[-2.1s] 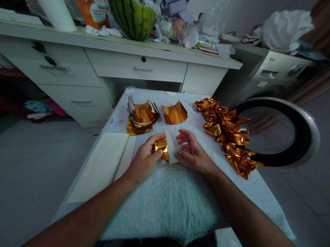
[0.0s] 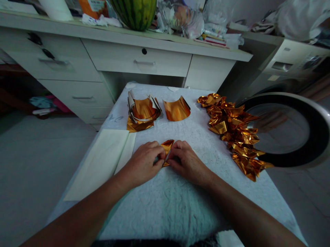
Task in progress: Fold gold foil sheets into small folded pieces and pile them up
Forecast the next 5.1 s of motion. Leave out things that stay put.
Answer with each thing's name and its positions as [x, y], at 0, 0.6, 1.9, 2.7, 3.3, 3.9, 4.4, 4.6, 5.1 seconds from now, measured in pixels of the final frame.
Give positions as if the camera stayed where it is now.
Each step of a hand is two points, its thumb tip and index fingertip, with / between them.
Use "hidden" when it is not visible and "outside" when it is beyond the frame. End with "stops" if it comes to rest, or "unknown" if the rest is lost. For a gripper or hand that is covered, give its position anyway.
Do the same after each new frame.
right hand: [169, 161]/[168, 163] [168, 160]/[168, 162] [169, 159]/[169, 158] [169, 159]/[169, 160] [169, 159]/[169, 160] [165, 162]/[168, 158] [173, 160]/[175, 144] [181, 157]/[180, 141] [176, 143]/[170, 144]

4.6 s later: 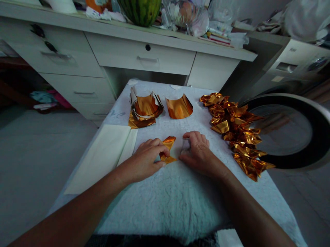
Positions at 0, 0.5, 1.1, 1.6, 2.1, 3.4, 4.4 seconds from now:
left hand: [163, 162]/[169, 158] [167, 157]/[168, 159] [164, 157]/[162, 146] [161, 144]/[160, 134] [156, 138]/[161, 138] [161, 150]/[167, 151] [163, 160]/[167, 156]
right hand: [182, 155]/[182, 139] [177, 141]/[171, 141] [177, 145]/[173, 145] [179, 144]/[179, 138] [180, 148]/[175, 148] [171, 172]/[171, 157] [176, 168]/[172, 157]

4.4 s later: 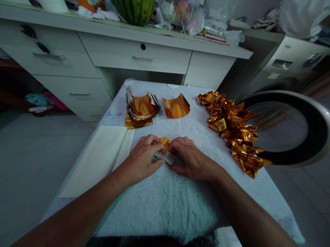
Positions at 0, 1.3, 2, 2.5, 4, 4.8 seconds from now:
right hand: [173, 167]/[169, 157] [170, 154]/[169, 155] [177, 150]/[170, 153] [173, 151]/[169, 154] [172, 153]/[169, 155] [169, 155]/[168, 153]

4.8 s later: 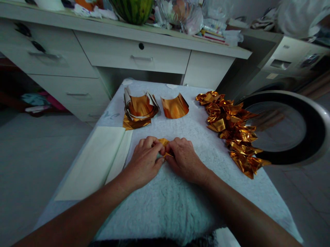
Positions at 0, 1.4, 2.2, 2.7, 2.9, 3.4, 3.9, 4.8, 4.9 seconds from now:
left hand: [161, 157]/[163, 155] [158, 158]/[163, 150] [147, 153]/[160, 146] [152, 147]/[155, 140] [152, 148]/[154, 148] [154, 151]/[156, 156] [154, 151]/[156, 155] [159, 153]/[163, 152] [159, 152]/[162, 154]
right hand: [167, 155]/[167, 154] [172, 155]/[170, 156] [169, 157]/[168, 159] [178, 152]/[174, 154] [178, 152]/[174, 155] [176, 157]/[172, 157] [173, 153]/[170, 155] stops

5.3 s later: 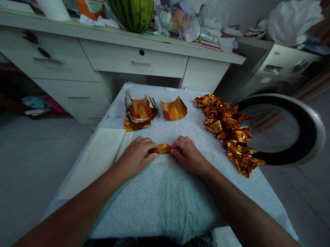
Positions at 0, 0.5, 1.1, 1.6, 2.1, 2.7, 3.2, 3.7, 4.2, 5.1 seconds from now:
right hand: [171, 150]/[171, 153] [172, 149]/[173, 155] [174, 152]/[173, 154] [174, 149]/[172, 146] [172, 147]/[172, 147] [170, 148]/[173, 148] [170, 147]/[171, 149] [168, 148]/[166, 151] [164, 150]/[166, 149] [164, 150]/[166, 149]

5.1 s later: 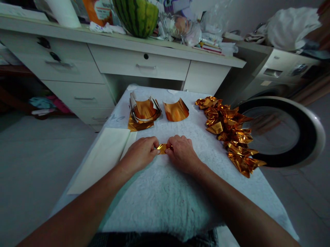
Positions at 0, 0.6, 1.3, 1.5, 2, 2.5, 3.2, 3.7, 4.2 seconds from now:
left hand: [156, 150]/[158, 151] [160, 152]/[161, 154] [157, 150]/[163, 151] [158, 149]/[163, 151] [159, 152]/[163, 151] [161, 152]/[163, 149] [159, 148]/[164, 147] [160, 150]/[168, 148] [157, 141]/[163, 140]
right hand: [167, 150]/[168, 149] [168, 150]/[166, 139] [171, 149]/[174, 129] [174, 150]/[175, 130] [182, 151]/[175, 135] [173, 150]/[170, 151] [171, 150]/[169, 150] [169, 147]/[167, 151] [172, 145]/[171, 143]

